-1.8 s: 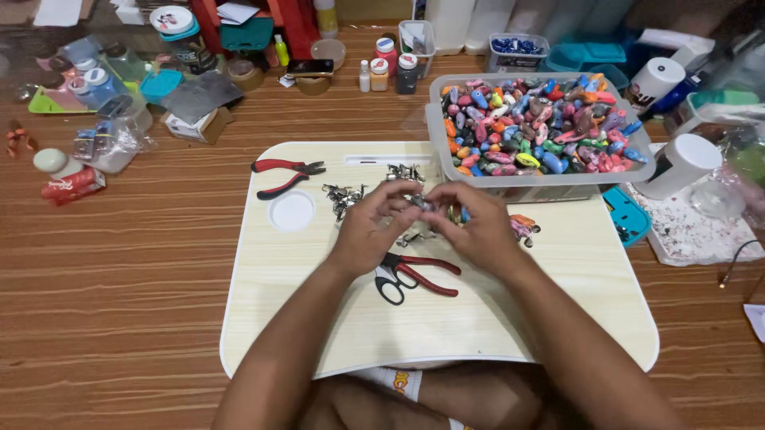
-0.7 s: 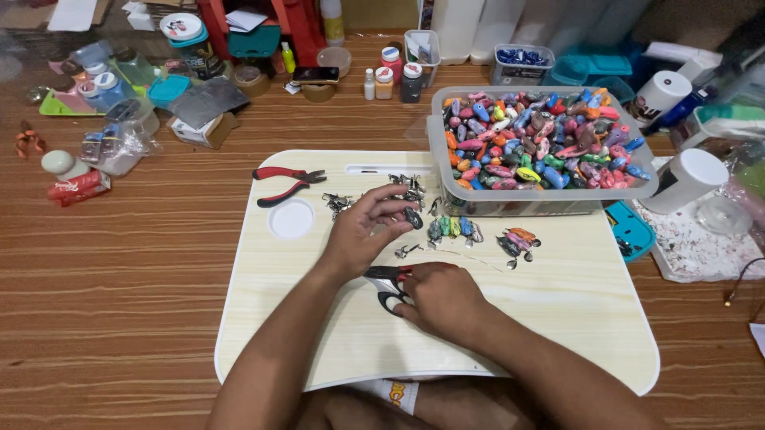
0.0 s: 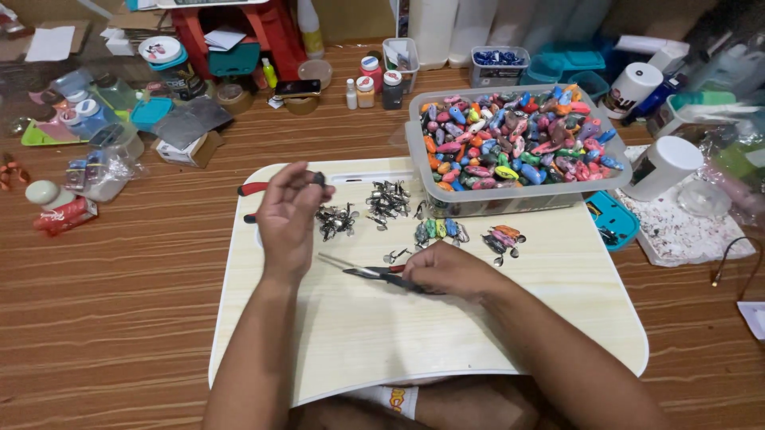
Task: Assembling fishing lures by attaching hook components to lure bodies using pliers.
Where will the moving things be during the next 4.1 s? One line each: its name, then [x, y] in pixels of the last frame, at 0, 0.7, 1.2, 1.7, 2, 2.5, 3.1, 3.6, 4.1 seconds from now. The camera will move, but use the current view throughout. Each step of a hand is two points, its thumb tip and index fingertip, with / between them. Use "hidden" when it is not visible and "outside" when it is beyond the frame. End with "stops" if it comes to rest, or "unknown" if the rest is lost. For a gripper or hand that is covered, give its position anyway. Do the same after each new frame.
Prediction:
dark lure body: [317, 180] [358, 199] [345, 201] [343, 202] [342, 205] [345, 208] [344, 207] [344, 207] [341, 199]
black-handled scissors: [378, 275] [415, 244] [392, 249] stops
left hand: [318, 185]/[305, 164] [345, 198]/[352, 179] [332, 205]/[344, 182] [333, 206]/[342, 183] [332, 207]/[342, 188] [339, 209]/[345, 188] [333, 201]/[344, 185] [334, 201]/[344, 185] [326, 200]/[327, 166]
right hand: [409, 278]/[404, 288] [423, 277]/[427, 286] [407, 292]/[405, 295] [412, 296]/[405, 294] [407, 295]/[404, 294] [406, 296]/[408, 296] [411, 293]/[424, 300] [412, 294]/[425, 302] [414, 296]/[417, 303]

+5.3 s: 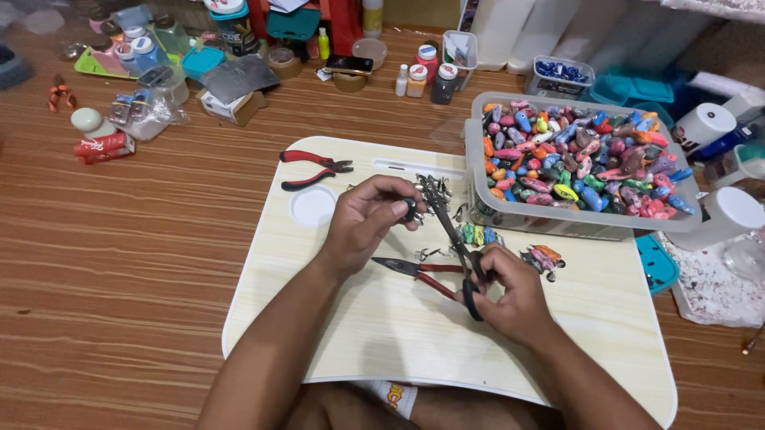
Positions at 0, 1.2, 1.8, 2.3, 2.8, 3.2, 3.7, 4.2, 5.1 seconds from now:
dark lure body: [409, 211] [421, 227] [422, 229] [421, 231] [423, 228] [431, 219] [434, 219] [435, 217] [425, 228]
black-handled scissors: [455, 241] [456, 245] [455, 249] [453, 249] [453, 250] [470, 229] [457, 243] [450, 249] [457, 245]
left hand: [403, 204]/[412, 189] [426, 229]/[422, 211] [428, 230]/[423, 215] [423, 229]/[420, 214] [423, 228]/[418, 214] [431, 227]/[429, 205] [442, 229]/[438, 214] [445, 231]/[439, 202] [425, 227]/[434, 211]
right hand: [456, 293]/[479, 283] [465, 274]/[492, 268] [457, 281]/[489, 272] [458, 282]/[491, 276] [458, 282]/[493, 281] [470, 270]/[496, 272] [460, 274]/[489, 270] [457, 280]/[483, 273] [462, 279]/[497, 265]

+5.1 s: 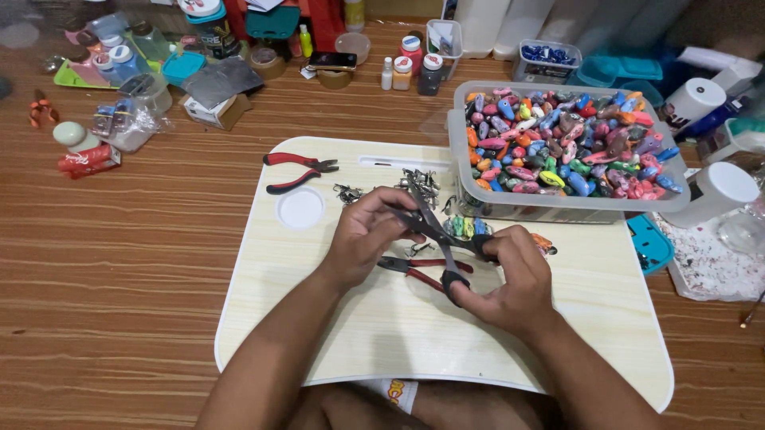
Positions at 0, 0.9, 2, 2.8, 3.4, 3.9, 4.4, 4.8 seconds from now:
left hand: [406, 222]/[415, 205] [402, 229]/[406, 211] [404, 223]/[410, 211] [405, 232]/[406, 214] [403, 235]/[405, 216] [403, 235]/[405, 218] [405, 229]/[405, 213] [410, 224]/[411, 208]

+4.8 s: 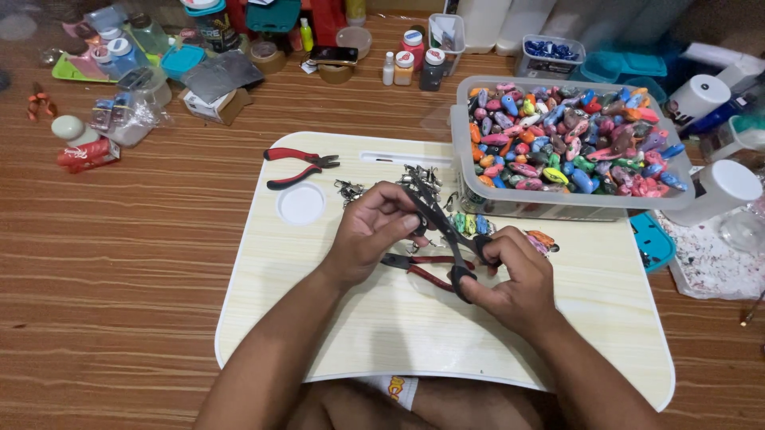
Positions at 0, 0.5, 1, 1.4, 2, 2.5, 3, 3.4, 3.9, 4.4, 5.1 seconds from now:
dark lure body: [418, 226] [418, 219] hidden hidden hidden hidden hidden [427, 217] [437, 226] [434, 215] [406, 223]
black-handled scissors: [449, 233] [452, 232] [442, 239] [444, 241] [444, 241] [442, 239] [438, 237] [460, 219] [458, 219] [434, 246] [406, 306]
left hand: [412, 220]/[412, 203] [406, 217]/[413, 202] [408, 223]/[408, 207] [402, 222]/[398, 210] [409, 219]/[402, 207] [409, 217]/[403, 204] [407, 215]/[405, 201] [424, 228]/[423, 200] [438, 240]/[438, 216] [436, 233]/[442, 225] [418, 248]/[412, 244]
right hand: [453, 271]/[485, 267] [456, 275]/[484, 267] [446, 280]/[482, 269] [449, 278]/[487, 263] [451, 274]/[487, 268] [448, 278]/[482, 271] [445, 275]/[480, 276] [460, 258]/[487, 261] [457, 256]/[484, 260] [442, 270]/[469, 264] [421, 326]/[435, 313]

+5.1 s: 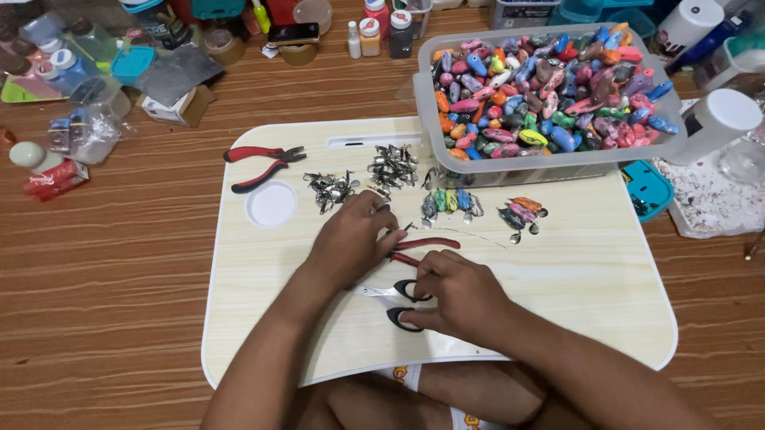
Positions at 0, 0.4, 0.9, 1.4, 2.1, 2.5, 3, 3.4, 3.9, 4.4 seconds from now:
dark lure body: [381, 209] [386, 199] [386, 195] [426, 192] [423, 185] [428, 178] [411, 179] [430, 195] [433, 198] [437, 202]
thin metal wire: [472, 235] [431, 223] [445, 213] [498, 206] [460, 172] [461, 179] [438, 207] [443, 212] stops
left hand: [398, 234]/[391, 229] [401, 222]/[395, 222] [402, 219]/[400, 215] [441, 224]/[438, 215] [412, 183]/[421, 162] [411, 179]/[423, 155] [392, 176]/[408, 153] [410, 188]/[428, 171] [416, 200]/[433, 182] [420, 205]/[434, 185]
right hand: [410, 314]/[423, 298] [427, 238]/[426, 204] [465, 220]/[463, 214] [544, 194]/[549, 187] [479, 179]/[477, 167] [480, 181]/[479, 169] [452, 213]/[451, 201] [449, 216]/[447, 205] [449, 223]/[452, 209] [449, 225]/[453, 211]

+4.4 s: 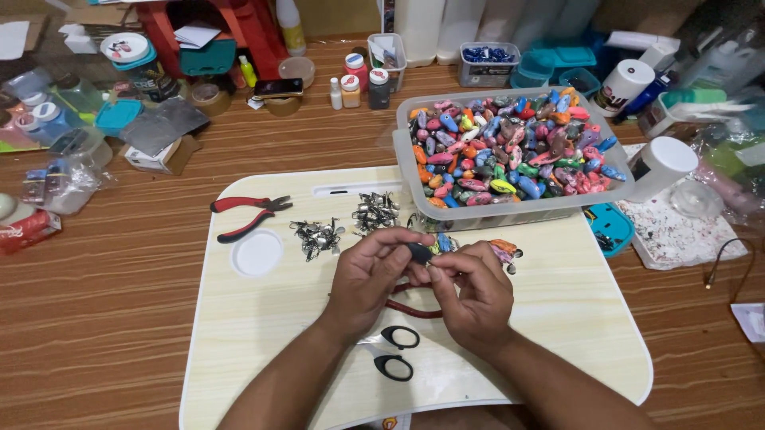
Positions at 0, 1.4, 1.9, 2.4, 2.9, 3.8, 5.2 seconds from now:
left hand: [404, 256]/[416, 237] [398, 246]/[412, 232] [403, 247]/[416, 233] [403, 253]/[415, 243] [410, 264]/[418, 257] [417, 283]/[404, 256] [397, 251]/[407, 233]
right hand: [432, 273]/[435, 260] [431, 268]/[429, 258] [437, 266]/[434, 258] [438, 267]/[433, 261] [430, 272]/[426, 264] [412, 288]/[419, 281] [434, 274]/[422, 254]

